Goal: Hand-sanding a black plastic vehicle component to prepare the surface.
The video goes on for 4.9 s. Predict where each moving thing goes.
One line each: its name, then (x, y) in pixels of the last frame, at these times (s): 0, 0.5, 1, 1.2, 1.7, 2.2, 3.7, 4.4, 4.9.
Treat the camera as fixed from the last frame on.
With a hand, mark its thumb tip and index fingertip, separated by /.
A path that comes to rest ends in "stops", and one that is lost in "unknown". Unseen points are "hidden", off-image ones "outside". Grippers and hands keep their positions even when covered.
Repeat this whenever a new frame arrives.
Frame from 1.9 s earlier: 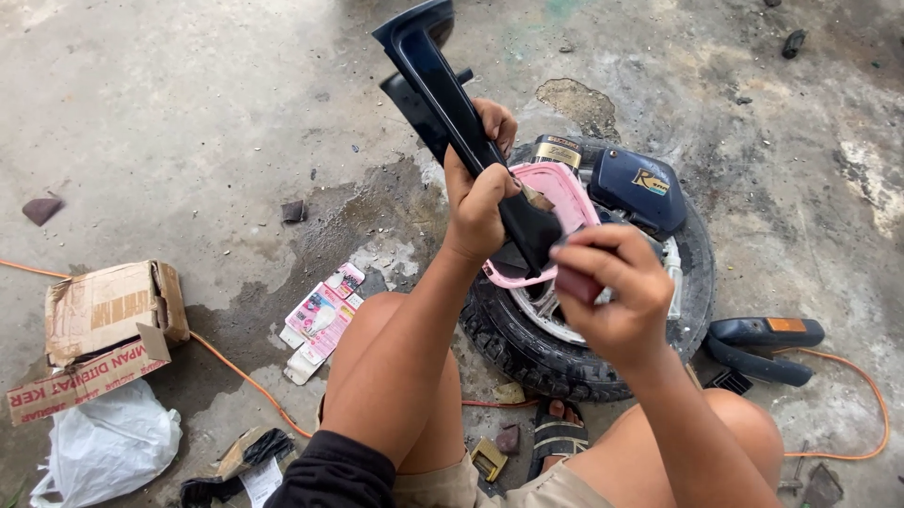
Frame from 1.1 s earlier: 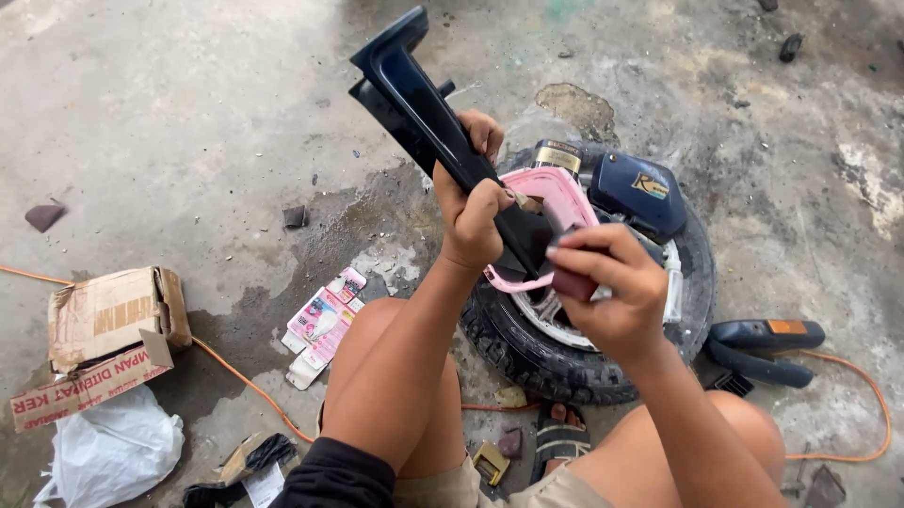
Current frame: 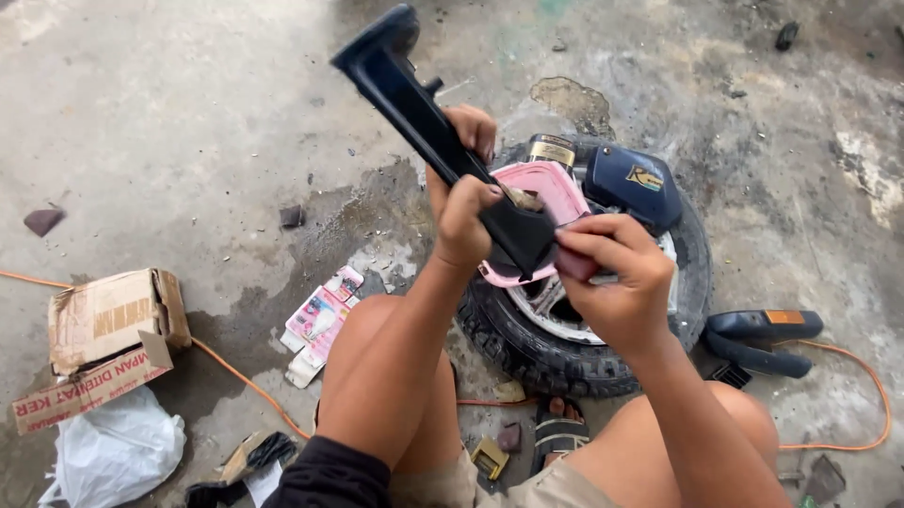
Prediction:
long black plastic vehicle part: (436, 140) (464, 115) (448, 136) (427, 134) (421, 130) (421, 130) (435, 140) (447, 149) (432, 142)
folded maroon sandpaper: (575, 260) (572, 259) (540, 257) (538, 253) (519, 272) (529, 254) (539, 282) (570, 262) (549, 269)
left hand: (498, 194)/(470, 150) (485, 111)/(484, 63) (441, 109)/(456, 72) (435, 118)/(442, 80) (428, 119)/(433, 83) (433, 123)/(437, 85) (442, 130)/(455, 93) (432, 124)/(453, 89) (440, 125)/(451, 89)
right hand: (564, 249)/(557, 245) (557, 264)/(559, 236) (529, 259)/(526, 236) (531, 253)/(526, 231) (521, 274)/(507, 250) (528, 250)/(519, 234) (533, 281)/(523, 261) (565, 265)/(555, 239) (540, 267)/(536, 245)

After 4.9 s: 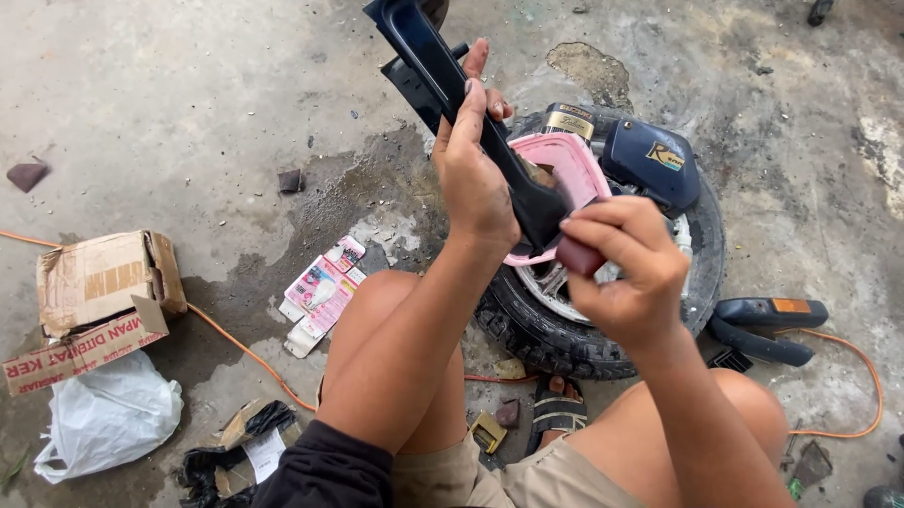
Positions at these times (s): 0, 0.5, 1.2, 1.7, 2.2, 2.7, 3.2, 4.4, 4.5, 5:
folded maroon sandpaper: (579, 254) (568, 281) (601, 255) (572, 271) (583, 255) (613, 253) (579, 269) (570, 275) (578, 260) (567, 267)
left hand: (469, 90)/(484, 49) (483, 95)/(494, 46) (469, 85)/(496, 45) (473, 91)/(485, 53) (491, 98)/(491, 52) (471, 99)/(481, 58) (486, 97)/(488, 54) (466, 91)/(480, 53) (464, 100)/(474, 60) (457, 101)/(467, 59)
right hand: (569, 252)/(567, 228) (563, 276)/(551, 254) (593, 261)/(587, 226) (564, 270)/(558, 242) (577, 259)/(569, 231) (598, 254)/(594, 231) (573, 266)/(563, 239) (563, 266)/(556, 243) (572, 256)/(563, 229) (569, 261)/(554, 234)

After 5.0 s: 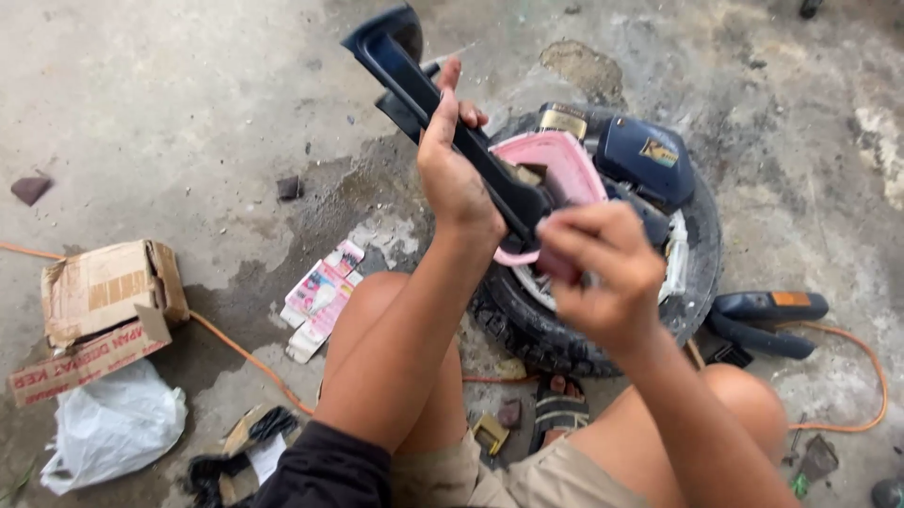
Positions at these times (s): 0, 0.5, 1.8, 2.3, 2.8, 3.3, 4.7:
folded maroon sandpaper: (558, 262) (555, 274) (555, 275) (566, 255) (557, 257) (585, 241) (581, 260)
left hand: (447, 102)/(456, 61) (453, 105)/(462, 67) (449, 105)/(458, 67) (461, 110)/(474, 100) (460, 105)/(469, 72) (438, 98)/(455, 60) (457, 94)/(472, 56)
right hand: (560, 256)/(544, 230) (555, 273)/(537, 246) (554, 273)/(543, 243) (561, 259)/(552, 230) (556, 258)/(550, 230) (588, 257)/(573, 213) (569, 268)/(562, 233)

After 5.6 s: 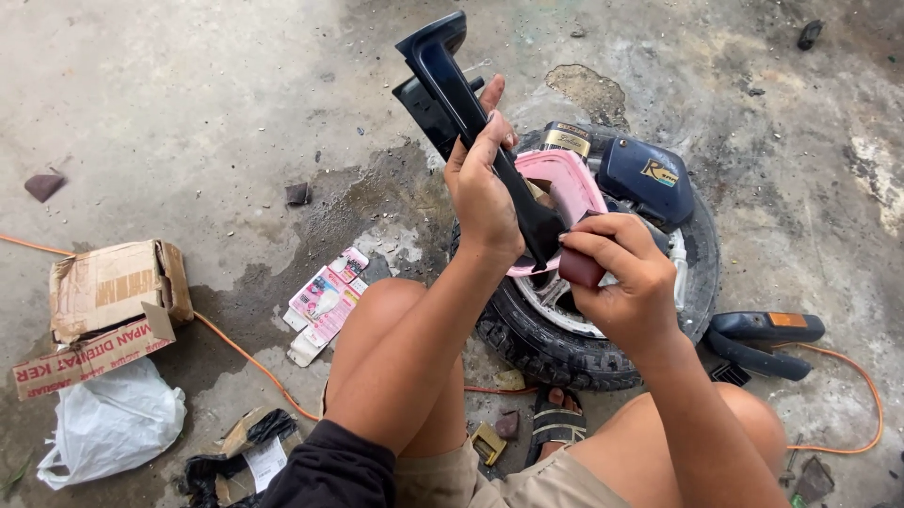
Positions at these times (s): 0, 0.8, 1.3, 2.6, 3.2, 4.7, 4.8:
long black plastic vehicle part: (476, 138) (475, 136) (472, 139) (478, 136) (479, 141) (486, 162) (492, 161)
folded maroon sandpaper: (581, 265) (569, 277) (566, 283) (582, 271) (581, 279) (607, 266) (610, 271)
right hand: (576, 275)/(566, 241) (567, 286)/(558, 256) (561, 289)/(552, 260) (577, 283)/(565, 253) (573, 290)/(562, 259) (604, 248)/(592, 248) (603, 251)/(593, 250)

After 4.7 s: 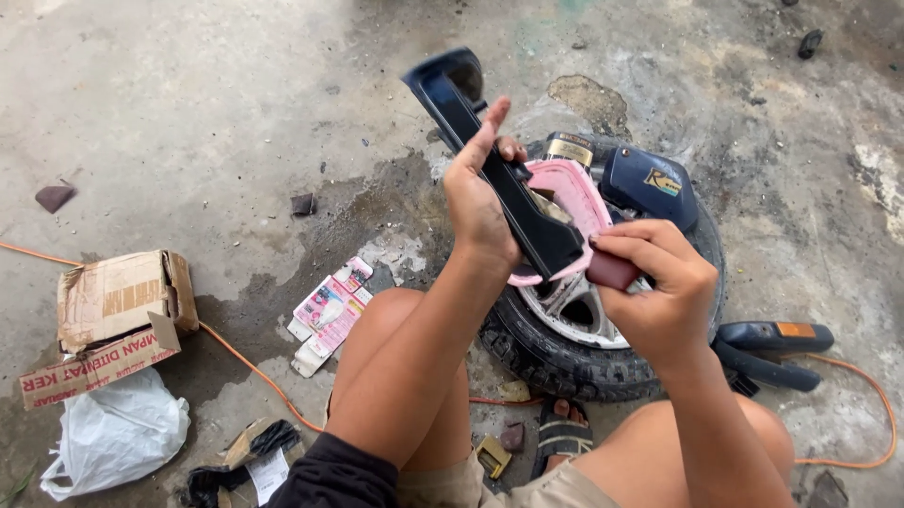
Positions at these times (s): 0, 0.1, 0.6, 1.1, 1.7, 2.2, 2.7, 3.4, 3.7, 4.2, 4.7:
long black plastic vehicle part: (490, 165) (496, 164) (498, 165) (486, 147) (467, 148) (315, 186) (273, 216) (288, 219) (302, 211) (365, 150) (484, 136)
folded maroon sandpaper: (612, 268) (614, 273) (608, 284) (594, 281) (582, 277) (469, 273) (454, 292) (465, 299) (475, 289) (514, 270) (609, 254)
left hand: (487, 127)/(501, 99) (492, 127)/(508, 100) (488, 127)/(510, 97) (503, 130)/(515, 92) (484, 133)/(495, 113) (329, 163)/(333, 130) (280, 188)/(282, 163) (288, 189)/(282, 161) (306, 186)/(300, 151) (370, 123)/(375, 98) (494, 108)/(493, 77)
right hand: (608, 251)/(596, 250) (608, 254)/(597, 253) (601, 290)/(591, 256) (589, 290)/(578, 258) (576, 286)/(568, 256) (469, 272)/(452, 250) (443, 295)/(433, 271) (462, 303)/(441, 280) (471, 294)/(450, 274) (517, 277)/(493, 249) (603, 232)/(587, 231)

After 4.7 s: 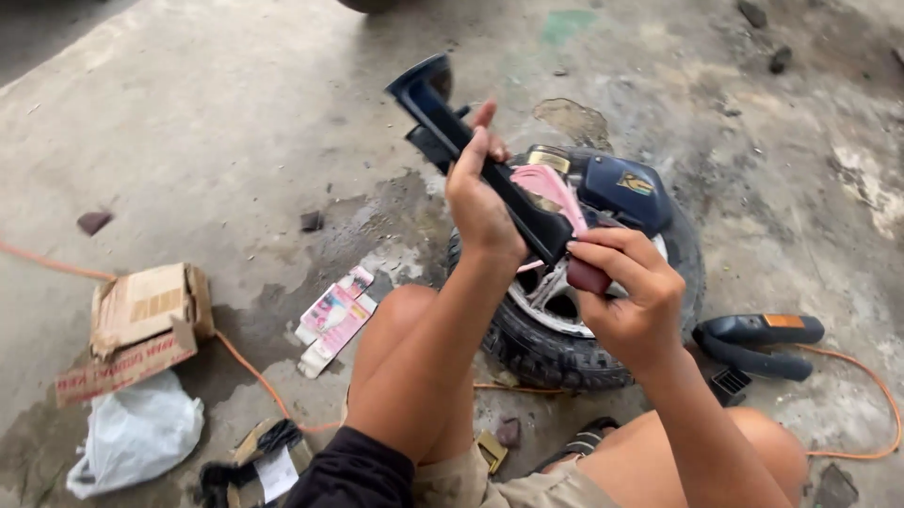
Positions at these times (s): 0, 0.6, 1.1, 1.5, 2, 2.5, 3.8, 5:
long black plastic vehicle part: (476, 158) (482, 156) (458, 147) (478, 152) (494, 150) (508, 171) (513, 177) (521, 168)
folded maroon sandpaper: (588, 274) (574, 269) (558, 266) (580, 258) (588, 275) (663, 259) (652, 279) (623, 264)
left hand: (484, 133)/(486, 103) (488, 130)/(490, 101) (467, 121)/(469, 94) (489, 122)/(487, 90) (508, 127)/(510, 95) (500, 136)/(521, 110) (494, 133)/(526, 125) (533, 157)/(563, 171)
right hand: (584, 252)/(566, 250) (570, 263)/(557, 247) (555, 256)/(540, 248) (577, 260)/(567, 240) (585, 264)/(575, 254) (657, 251)/(646, 239) (636, 291)/(680, 246) (632, 237)/(639, 270)

